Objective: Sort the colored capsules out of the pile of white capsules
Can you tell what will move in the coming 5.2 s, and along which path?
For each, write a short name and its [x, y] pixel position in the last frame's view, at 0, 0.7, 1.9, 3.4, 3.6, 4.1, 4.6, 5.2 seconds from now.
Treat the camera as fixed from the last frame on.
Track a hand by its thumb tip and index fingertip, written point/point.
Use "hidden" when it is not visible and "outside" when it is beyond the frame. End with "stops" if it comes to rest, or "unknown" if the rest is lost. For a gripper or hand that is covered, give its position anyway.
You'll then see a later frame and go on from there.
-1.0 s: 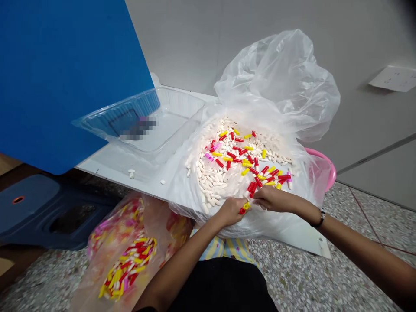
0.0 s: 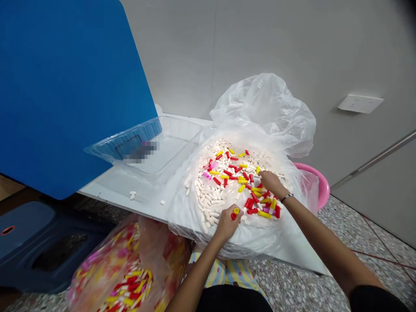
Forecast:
red capsule: [233, 217] [237, 217] [240, 219] [237, 211] [236, 210] [237, 211] [237, 213] [243, 213]
white capsule: hidden hidden hidden [259, 179] [259, 177] [241, 204] [238, 211] [250, 212]
left hand: [242, 212]/[241, 216] [245, 213]/[244, 220] [243, 216]/[245, 215] [240, 212]/[240, 209] [242, 210]/[242, 216] [233, 205]/[238, 215] [234, 205]/[237, 221] [235, 203]/[241, 209]
right hand: [263, 181]/[259, 179] [246, 207]/[246, 207] [244, 212]/[244, 214] [255, 179]/[258, 179] [253, 181]/[256, 182] [237, 210]/[242, 207] [234, 214]/[245, 213] [248, 211]/[254, 210]

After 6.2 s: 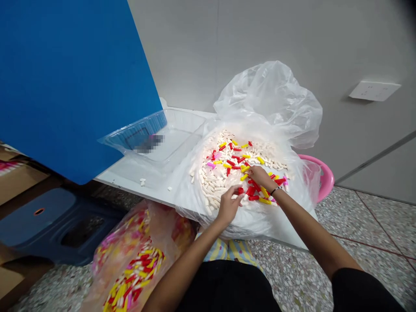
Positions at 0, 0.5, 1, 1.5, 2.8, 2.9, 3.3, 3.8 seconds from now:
red capsule: [239, 191] [243, 199] [239, 197] [237, 203] hidden hidden hidden hidden
yellow capsule: hidden hidden hidden hidden hidden hidden [250, 184] [250, 209]
left hand: [242, 193]/[242, 186] [239, 196]/[245, 204] [236, 194]/[237, 198] [232, 193]/[233, 201] [241, 177]/[246, 175] [242, 176]/[247, 174] [251, 186]/[254, 183] [252, 214]/[253, 212]
right hand: [250, 174]/[249, 175] [248, 172]/[246, 171] [248, 170]/[249, 172] [243, 204]/[247, 201] [253, 176]/[250, 179] [250, 175]/[247, 178] [255, 170]/[255, 172] [259, 177]/[255, 174]

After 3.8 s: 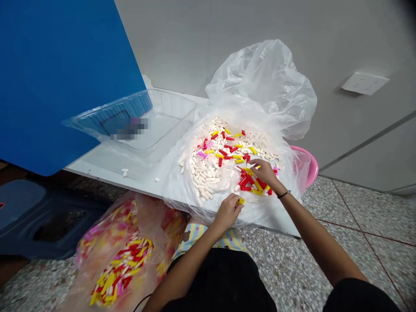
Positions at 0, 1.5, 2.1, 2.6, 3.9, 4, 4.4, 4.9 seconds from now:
left hand: [243, 206]/[245, 203] [238, 200]/[242, 200] [240, 169]/[242, 167] [243, 205]/[244, 204] [243, 205]/[245, 206] [241, 203]/[243, 200] [220, 162]/[220, 161] [233, 193]/[237, 188]
right hand: [251, 169]/[248, 165] [241, 196]/[246, 200] [275, 164]/[269, 161] [277, 167]/[275, 164] [245, 198]/[246, 202] [245, 193]/[246, 195] [270, 172]/[268, 172] [248, 158]/[244, 159]

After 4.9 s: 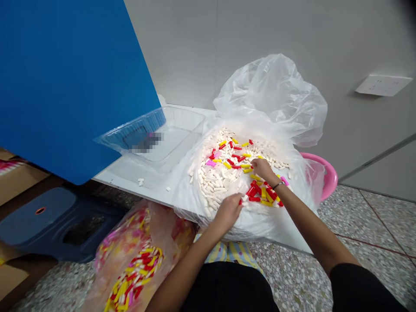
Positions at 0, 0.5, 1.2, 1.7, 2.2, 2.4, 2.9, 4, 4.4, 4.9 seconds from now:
red capsule: [240, 202] [248, 211] [249, 212] [246, 213] [247, 212] hidden hidden hidden hidden hidden
red capsule: hidden hidden hidden hidden hidden hidden [240, 166] [260, 205] [255, 204] [258, 212]
white capsule: hidden [249, 167] [252, 204] [249, 210] [254, 206] hidden hidden hidden hidden hidden
left hand: [241, 203]/[245, 197] [248, 214]/[250, 214] [250, 215]/[250, 215] [247, 215]/[248, 218] [250, 213]/[251, 208] [239, 181]/[243, 176] [240, 171]/[239, 173] [264, 210]/[263, 213] [260, 209]/[255, 214] [261, 218]/[254, 218]
right hand: [256, 166]/[252, 168] [251, 169]/[249, 167] [252, 207]/[254, 210] [248, 210]/[255, 212] [253, 206]/[257, 206] [271, 180]/[273, 180] [278, 174]/[278, 170] [265, 200]/[258, 197] [265, 199]/[263, 202] [264, 208]/[270, 226]

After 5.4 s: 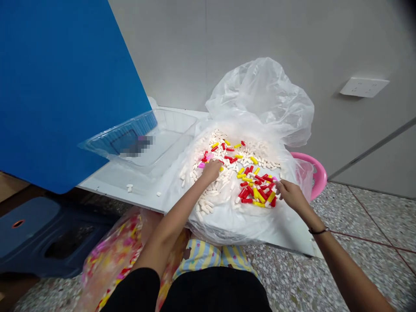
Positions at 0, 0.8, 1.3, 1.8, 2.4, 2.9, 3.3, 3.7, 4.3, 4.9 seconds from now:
yellow capsule: [221, 169] [215, 182] [217, 191] [224, 205] [249, 183] hidden hidden hidden hidden hidden
pink capsule: hidden hidden hidden hidden hidden hidden [212, 171] [216, 174] [214, 179] [219, 184]
pink capsule: hidden hidden hidden hidden hidden hidden [206, 169] [210, 175] [214, 210] [214, 210]
white capsule: hidden hidden [222, 188] [228, 207] hidden hidden hidden hidden hidden hidden
left hand: [218, 170]/[225, 167] [220, 182]/[221, 186] [220, 194]/[221, 201] [227, 208]/[223, 210] [210, 174]/[208, 170] [208, 169]/[209, 165] [208, 170]/[210, 167] [212, 174]/[215, 173] [212, 178]/[211, 179] [215, 179]/[214, 186]
right hand: [275, 182]/[276, 192] [235, 173]/[228, 172] [222, 188]/[224, 189] [229, 205]/[236, 202] [255, 182]/[257, 181] [242, 179]/[237, 178] [225, 181]/[224, 181] [223, 180]/[222, 181] [223, 180]/[221, 179] [228, 183]/[226, 182]

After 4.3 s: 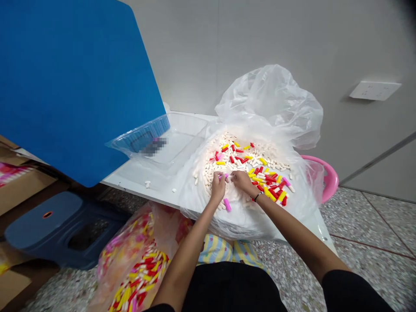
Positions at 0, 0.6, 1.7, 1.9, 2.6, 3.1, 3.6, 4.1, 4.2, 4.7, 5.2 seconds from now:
pink capsule: [226, 176] [231, 180] [266, 180] hidden hidden hidden hidden hidden hidden hidden hidden
pink capsule: [227, 205] [227, 205] [230, 204] [231, 197] [231, 196] [235, 202] [274, 178] hidden hidden hidden hidden
red capsule: hidden hidden hidden hidden hidden hidden hidden hidden hidden [252, 184] [251, 195]
white capsule: hidden hidden hidden hidden [236, 197] [239, 202] [282, 182] hidden hidden hidden hidden
left hand: [224, 175]/[223, 176] [228, 175]/[227, 182] [227, 204]/[232, 206] [233, 200]/[234, 198] [228, 188]/[226, 197] [231, 192]/[231, 202] [255, 171]/[259, 171] [254, 169]/[256, 170] [253, 171]/[256, 171] [256, 185]/[259, 177] [253, 196]/[254, 193]
right hand: [234, 178]/[232, 177] [241, 178]/[239, 179] [269, 177]/[265, 177] [246, 180]/[240, 178] [240, 195]/[245, 195] [240, 205]/[246, 204] [280, 184]/[285, 188] [286, 180]/[283, 180] [283, 174]/[279, 174] [269, 166]/[265, 161] [270, 165]/[269, 163]

